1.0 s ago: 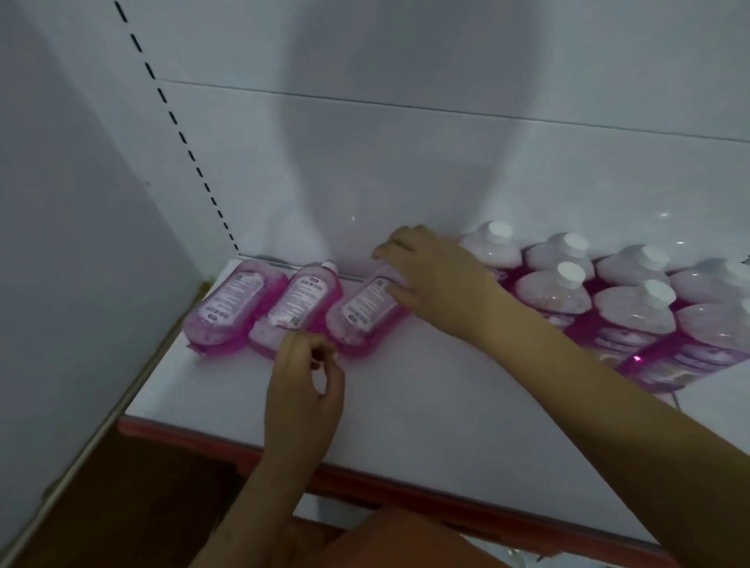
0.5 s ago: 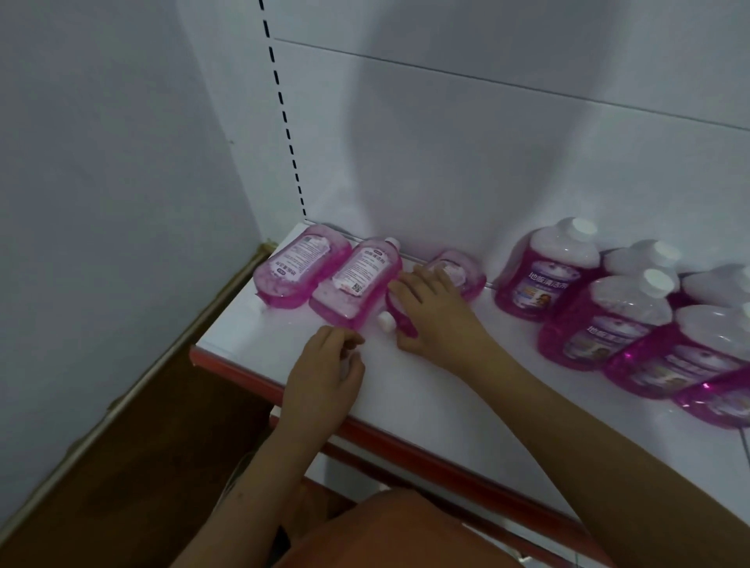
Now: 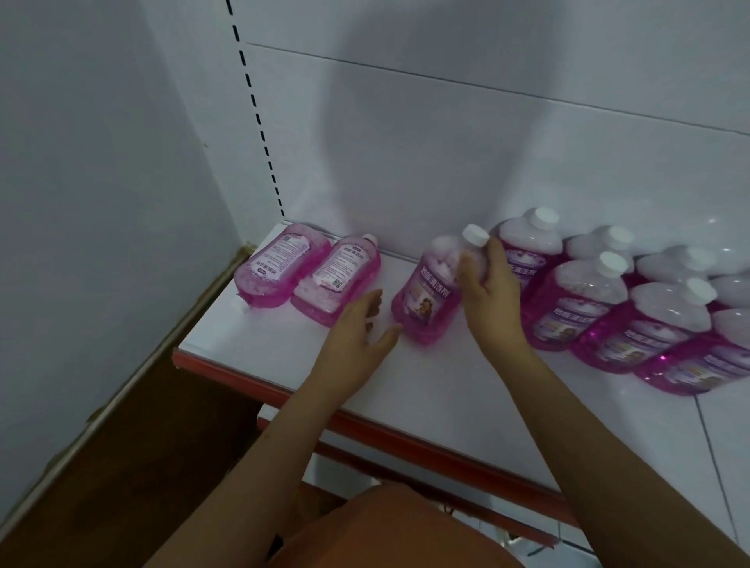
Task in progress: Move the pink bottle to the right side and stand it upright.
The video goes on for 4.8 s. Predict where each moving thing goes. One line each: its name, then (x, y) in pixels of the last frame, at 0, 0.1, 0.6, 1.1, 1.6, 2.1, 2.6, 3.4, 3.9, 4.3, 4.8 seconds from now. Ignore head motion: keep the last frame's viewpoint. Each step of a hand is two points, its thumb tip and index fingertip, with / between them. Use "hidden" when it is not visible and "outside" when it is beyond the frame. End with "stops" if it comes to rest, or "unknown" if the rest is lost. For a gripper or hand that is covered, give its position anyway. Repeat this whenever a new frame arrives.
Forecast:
pink bottle with white cap: (436, 287) (434, 305) (502, 296) (514, 285) (505, 283) stops
pink bottle with white cap: (337, 279) (337, 279) (337, 279) (337, 279) (337, 279) (345, 277) (337, 279) (422, 238) (460, 241) (454, 232) (454, 232)
left hand: (400, 327)/(382, 289) (420, 331)/(395, 289) (484, 337)/(472, 292) (496, 313)/(480, 277) (453, 332)/(451, 304) (349, 320)/(314, 275) (335, 317)/(312, 285) (423, 272)/(404, 250) (455, 276)/(433, 251) (366, 275)/(358, 248) (292, 292)/(251, 260)
right hand: (461, 251)/(467, 235) (468, 263)/(463, 249) (518, 242)/(514, 241) (524, 247)/(519, 235) (489, 220)/(495, 189) (362, 244)/(362, 248) (371, 235)/(364, 239) (420, 198)/(441, 190) (469, 203)/(489, 196) (429, 146)/(441, 124) (309, 299)/(288, 253)

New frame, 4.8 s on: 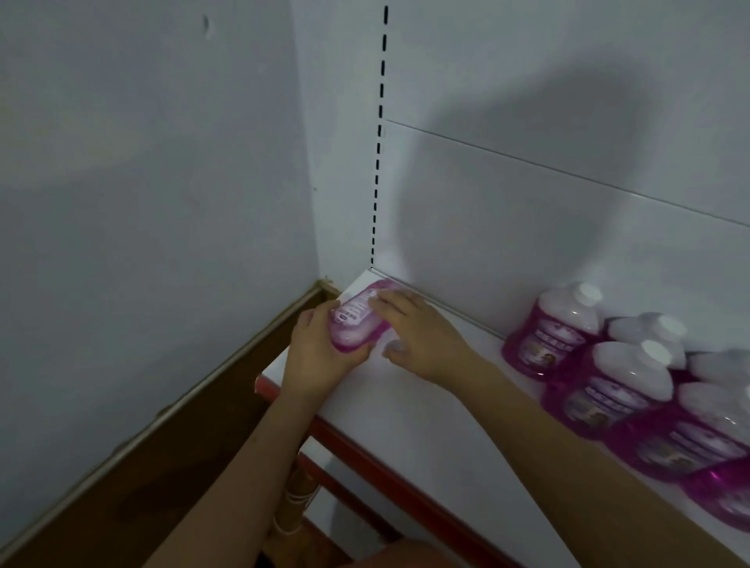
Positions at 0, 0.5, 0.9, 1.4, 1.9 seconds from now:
pink bottle with white cap: (362, 315) (404, 319) (453, 335) (544, 342) (548, 362)
left hand: (376, 344)/(342, 304) (346, 341)/(356, 303) (466, 391)/(462, 349) (534, 380)/(510, 346) (540, 395)/(518, 364)
right hand: (388, 353)/(377, 304) (388, 339)/(403, 317) (477, 314)/(480, 283) (581, 309)/(583, 300) (581, 334)/(588, 314)

